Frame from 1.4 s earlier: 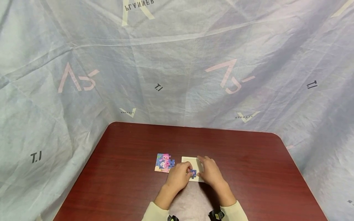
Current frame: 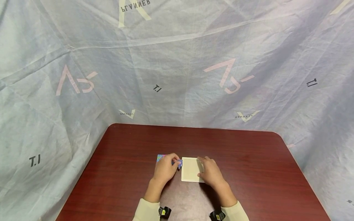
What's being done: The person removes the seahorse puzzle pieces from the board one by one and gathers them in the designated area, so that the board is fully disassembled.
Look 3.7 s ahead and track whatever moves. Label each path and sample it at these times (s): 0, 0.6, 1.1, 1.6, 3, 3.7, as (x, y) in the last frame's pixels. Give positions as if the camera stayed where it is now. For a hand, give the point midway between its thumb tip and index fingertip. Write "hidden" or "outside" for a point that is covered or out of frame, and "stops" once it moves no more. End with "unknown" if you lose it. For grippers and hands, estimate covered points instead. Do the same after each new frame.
small blue-purple puzzle piece: (180, 163) (172, 157) stops
left hand: (181, 162) (173, 156) (172, 155) (173, 156) (173, 172) (176, 178)

